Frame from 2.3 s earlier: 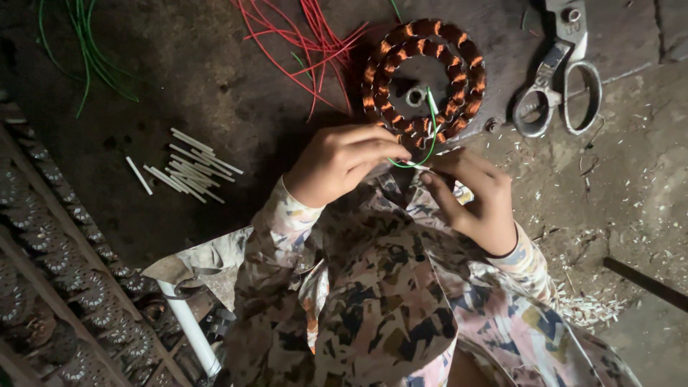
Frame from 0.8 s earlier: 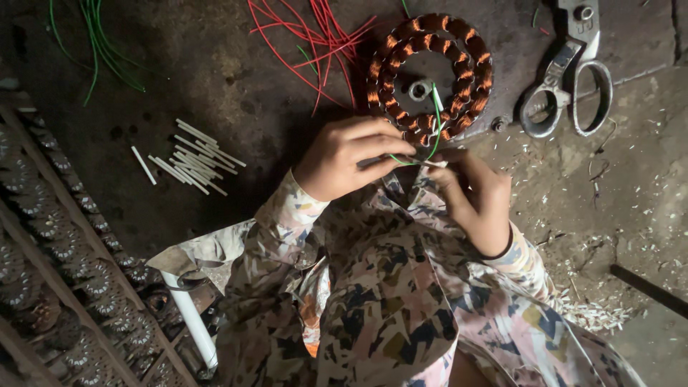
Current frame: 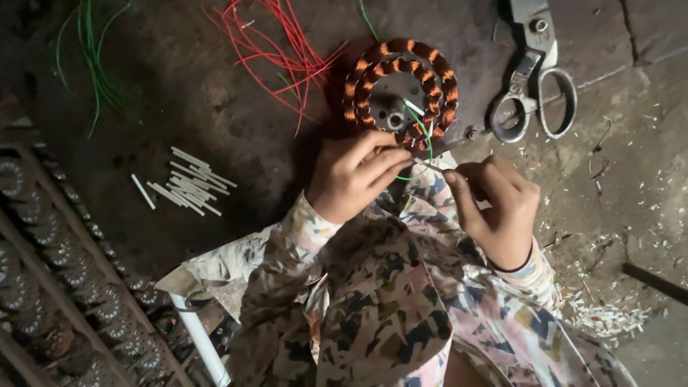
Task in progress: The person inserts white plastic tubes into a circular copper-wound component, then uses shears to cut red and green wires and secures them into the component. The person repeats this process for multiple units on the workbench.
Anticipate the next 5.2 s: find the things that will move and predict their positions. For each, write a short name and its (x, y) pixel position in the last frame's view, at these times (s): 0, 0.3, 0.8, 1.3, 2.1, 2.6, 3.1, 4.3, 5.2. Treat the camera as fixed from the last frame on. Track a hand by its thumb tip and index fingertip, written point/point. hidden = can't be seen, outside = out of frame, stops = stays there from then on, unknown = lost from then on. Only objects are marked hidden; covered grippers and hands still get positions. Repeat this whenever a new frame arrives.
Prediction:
copper-wound circular stator: (400, 98) (403, 97) (401, 99) (399, 97) (399, 97) (399, 97) (399, 97) (382, 103) (377, 96)
green lead wire: (428, 143) (441, 142) (440, 133) (451, 91) (438, 114) (430, 143) (377, 22) (401, 142) (366, 128)
red lead wire: (443, 171) (472, 171) (467, 174) (498, 189) (486, 250) (458, 236) (419, 177) (410, 196) (377, 110)
white plastic tube: (427, 164) (449, 165) (445, 166) hidden hidden (409, 169) (409, 169) (401, 181) hidden
left hand: (402, 165)/(405, 154) (410, 164)/(417, 151) (414, 177)/(422, 156) (500, 175)/(512, 133) (419, 186)/(459, 170) (433, 103)/(434, 99) (335, 49)/outside (380, 139)/(379, 121) (356, 121)/(345, 107)
right hand: (452, 174)/(460, 172) (466, 174)/(476, 164) (467, 177)/(472, 169) (481, 195)/(486, 178) (461, 241)/(448, 232) (438, 233)/(428, 224) (436, 187)/(441, 183) (424, 179)/(426, 172) (392, 119)/(394, 111)

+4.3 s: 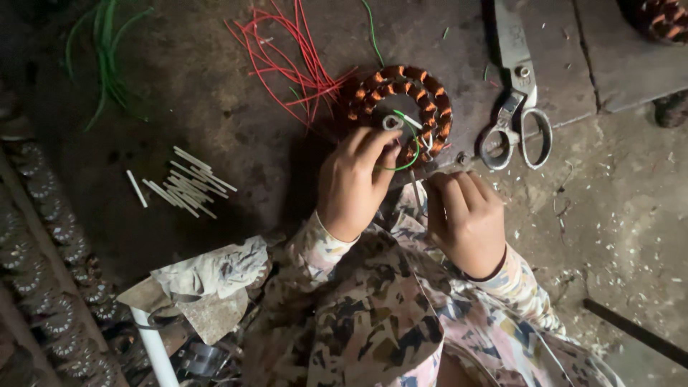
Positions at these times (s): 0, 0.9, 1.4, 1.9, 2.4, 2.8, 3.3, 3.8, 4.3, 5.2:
green lead wire: (415, 153) (384, 139) (405, 140) (443, 104) (470, 99) (469, 99) (469, 99) (472, 99) (467, 101) (466, 101)
red lead wire: (419, 204) (395, 123) (402, 126) (407, 129) (429, 124) (432, 127) (434, 129) (436, 129) stops
white plastic tube: (415, 187) hidden hidden (372, 147) (365, 144) (364, 139) (366, 137) (369, 133) (368, 133) (375, 132)
left hand: (396, 149)/(395, 133) (380, 127)/(372, 115) (388, 166)/(389, 151) (361, 156)/(362, 148) (358, 149)/(352, 151) (364, 147)/(355, 147) (363, 144)/(356, 149) (363, 141)/(356, 135) (360, 136)/(354, 137) (368, 138)/(357, 142)
right hand: (432, 190)/(436, 181) (405, 133)/(409, 125) (413, 135)/(420, 123) (426, 122)/(440, 125) (458, 115)/(454, 108) (463, 118)/(457, 112) (465, 118)/(459, 114) (466, 119)/(459, 111) (463, 121)/(456, 116) (467, 122)/(458, 117)

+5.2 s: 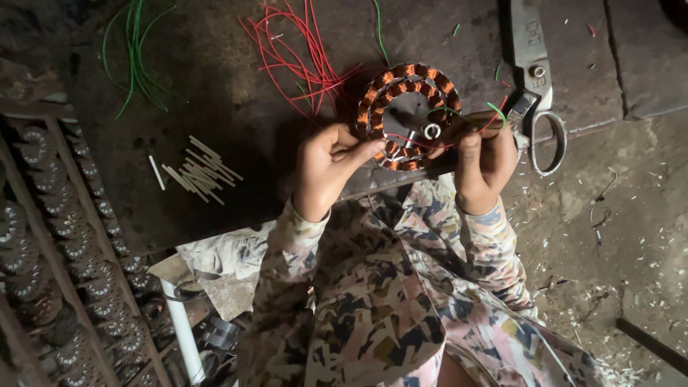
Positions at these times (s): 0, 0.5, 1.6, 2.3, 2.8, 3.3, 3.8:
copper-wound circular stator: (409, 116) (413, 115) (410, 116) (407, 115) (389, 132) stops
green lead wire: (471, 115) (494, 117) (493, 112) (468, 116) stops
red lead wire: (443, 145) (462, 136) (473, 135) (461, 93) stops
white plastic tube: (381, 141) (385, 134) (395, 134) (391, 146) stops
left hand: (375, 146)/(364, 150) (372, 148)/(364, 135) (371, 146)/(350, 131) (380, 175)/(367, 166) (279, 155)/(270, 149) (276, 85)/(253, 67) (237, 98)/(221, 75)
right hand: (472, 136)/(465, 130) (503, 131)/(497, 129) (512, 128)/(502, 122) (413, 163)/(421, 158) (462, 187)/(469, 181) (521, 206)/(523, 205) (494, 224)/(505, 223)

